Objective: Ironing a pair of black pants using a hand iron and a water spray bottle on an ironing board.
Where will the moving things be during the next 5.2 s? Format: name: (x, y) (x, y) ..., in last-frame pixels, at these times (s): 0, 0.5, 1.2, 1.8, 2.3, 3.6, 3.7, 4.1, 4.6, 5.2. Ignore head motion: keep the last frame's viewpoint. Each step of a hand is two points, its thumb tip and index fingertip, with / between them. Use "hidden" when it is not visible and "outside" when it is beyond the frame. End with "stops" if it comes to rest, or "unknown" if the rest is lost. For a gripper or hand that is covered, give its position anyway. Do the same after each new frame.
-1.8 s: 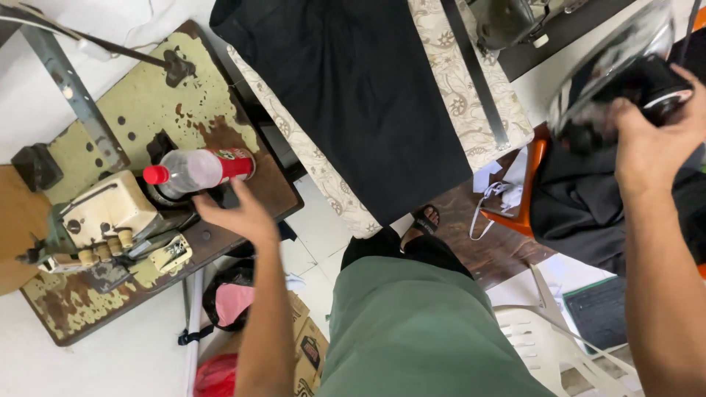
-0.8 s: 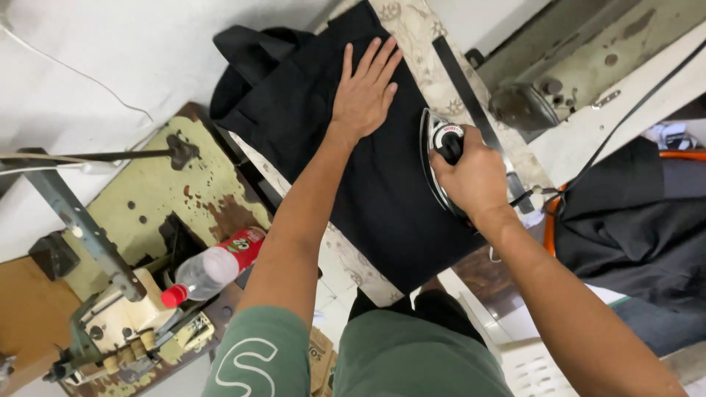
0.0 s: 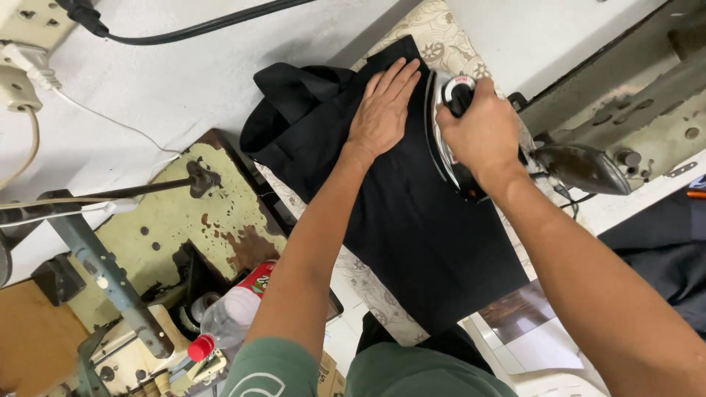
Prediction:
black and chrome hand iron: (456, 132) (454, 126) (460, 135) (513, 269) (461, 151) (498, 240) (497, 234) (508, 256) (527, 289) (461, 161)
left hand: (400, 101)/(419, 72) (408, 101)/(416, 66) (408, 99)/(418, 63) (408, 101)/(416, 65) (405, 98)/(414, 61) (406, 98)/(408, 59) (405, 100)/(405, 74) (403, 102)/(401, 102) (403, 100)/(403, 69) (405, 98)/(409, 58)
right hand: (444, 107)/(474, 102) (439, 98)/(472, 92) (448, 109)/(474, 100) (505, 268)/(532, 250) (448, 132)/(480, 118) (491, 240)/(520, 232) (489, 234)/(527, 221) (499, 251)/(531, 239) (519, 285)/(552, 268) (452, 141)/(484, 135)

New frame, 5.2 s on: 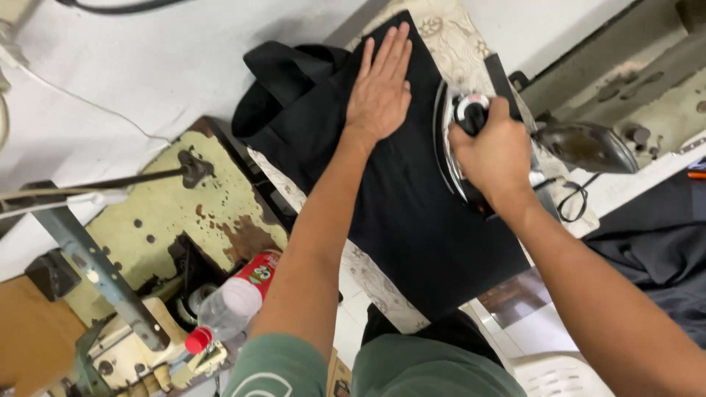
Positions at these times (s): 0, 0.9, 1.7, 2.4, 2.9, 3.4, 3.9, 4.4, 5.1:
black and chrome hand iron: (466, 147) (494, 218) (505, 216) (501, 213) (497, 214) (459, 128) (507, 234) (501, 235) (487, 216)
long metal ruler: (505, 97) (505, 97) (536, 164) (488, 48) (496, 53) stops
left hand: (406, 82)/(410, 39) (407, 79)/(409, 39) (489, 99)/(508, 104) (387, 86)/(390, 88) (429, 63)/(430, 39) (414, 74)/(424, 42) (425, 115)/(425, 77) (422, 208)/(405, 182) (262, 165)/(251, 160)
right hand: (456, 126)/(489, 118) (484, 209)/(518, 196) (494, 220)/(520, 197) (485, 220)/(514, 197) (487, 212)/(518, 192) (449, 112)/(482, 100) (496, 230)/(529, 218) (488, 224)/(521, 205) (478, 211)/(510, 195)

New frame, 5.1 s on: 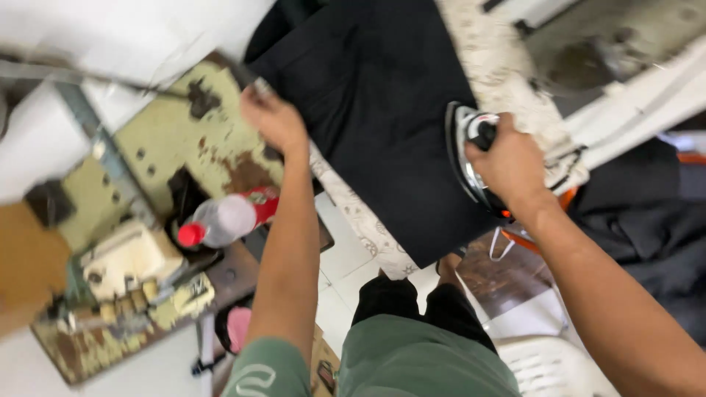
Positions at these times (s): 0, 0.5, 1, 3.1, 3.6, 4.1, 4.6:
black and chrome hand iron: (477, 152) (615, 223) (667, 129) hidden hidden hidden hidden
black pants: (381, 116) (381, 116) (381, 116) (178, 49) (285, 108) (413, 173) (386, 113)
left hand: (264, 93)/(254, 87) (330, 120)/(317, 95) (424, 119)/(425, 93) (397, 132)/(395, 122) (395, 135)/(391, 126) (407, 138)/(409, 131) (281, 69)/(250, 67)
right hand: (469, 145)/(499, 132) (630, 215)/(663, 212) (663, 139)/outside unknown

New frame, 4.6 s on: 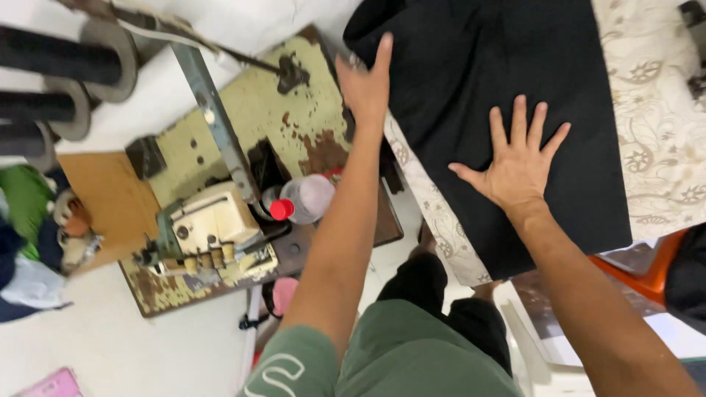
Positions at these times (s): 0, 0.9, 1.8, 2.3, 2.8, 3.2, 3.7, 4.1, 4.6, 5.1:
black and chrome hand iron: hidden hidden outside outside (493, 243) (435, 173) (497, 260) (438, 175) (455, 209) (439, 184)
black pants: (496, 110) (491, 125) (516, 172) (519, 152) (513, 114) (526, 116) (516, 99) (482, 112) (507, 101) (505, 107)
left hand: (391, 51)/(352, 48) (358, 54)/(350, 43) (541, 315)/(532, 281) (507, 270)/(504, 277) (500, 266)/(498, 280) (506, 270)/(499, 260) (502, 272)/(500, 275) (473, 310)/(460, 313) (393, 57)/(379, 63) (382, 68)/(377, 47)
right hand: (450, 168)/(495, 111) (443, 179)/(492, 121) outside outside (485, 250)/(495, 217) (414, 165)/(427, 146) (486, 263)/(500, 230) (422, 168)/(442, 142) (453, 219)/(469, 187) (437, 195)/(455, 165)

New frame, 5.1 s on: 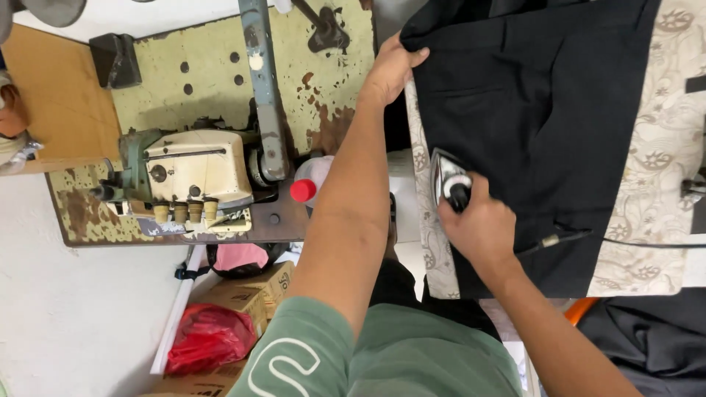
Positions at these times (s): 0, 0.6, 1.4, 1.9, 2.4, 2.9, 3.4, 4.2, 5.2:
black and chrome hand iron: (456, 193) (441, 153) (439, 169) (435, 152) (420, 131) (417, 146) (424, 167) (421, 139) (408, 116)
plastic water bottle with red cap and label: (313, 180) (313, 180) (313, 180) (313, 180) (313, 180) (325, 167) (277, 39) stops
left hand: (428, 51)/(430, 24) (454, 90)/(461, 96) (430, 169)/(411, 153) (449, 152)/(406, 137) (422, 164)/(394, 134) (351, 186)/(301, 154) (316, 80)/(260, 74) (418, 42)/(417, 18) (423, 44)/(415, 5)
right hand: (446, 202)/(472, 177) (427, 150)/(455, 140) (452, 111)/(440, 89) (444, 108)/(419, 83) (416, 142)/(434, 115) (410, 131)/(434, 103) (416, 157)/(445, 133) (412, 133)/(439, 108) (393, 96)/(429, 89)

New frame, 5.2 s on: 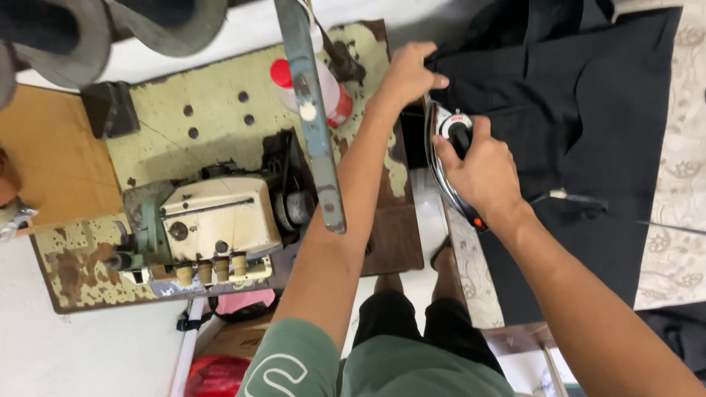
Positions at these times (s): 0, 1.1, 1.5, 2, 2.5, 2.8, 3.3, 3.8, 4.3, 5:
black and chrome hand iron: (455, 158) (468, 170) (471, 169) (459, 145) (459, 150) (452, 146) (502, 246) (468, 179) (505, 268) (503, 273)
black pants: (563, 149) (568, 147) (572, 153) (585, 151) (564, 140) (560, 146) (553, 149) (553, 149) (547, 158) (540, 170)
left hand: (448, 81)/(435, 44) (459, 80)/(452, 25) (477, 113)/(472, 103) (480, 106)/(466, 98) (439, 75)/(428, 58) (442, 67)/(433, 49) (442, 66)/(433, 47) (440, 65)/(432, 47) (439, 71)/(432, 54) (437, 72)/(431, 45)
right hand: (438, 140)/(471, 128) (453, 168)/(486, 150) (453, 174)/(483, 156) (434, 144)/(465, 129) (442, 149)/(474, 133) (434, 136)/(467, 123) (495, 255)/(521, 233) (457, 180)/(487, 160) (501, 281)/(529, 257) (495, 281)/(523, 260)

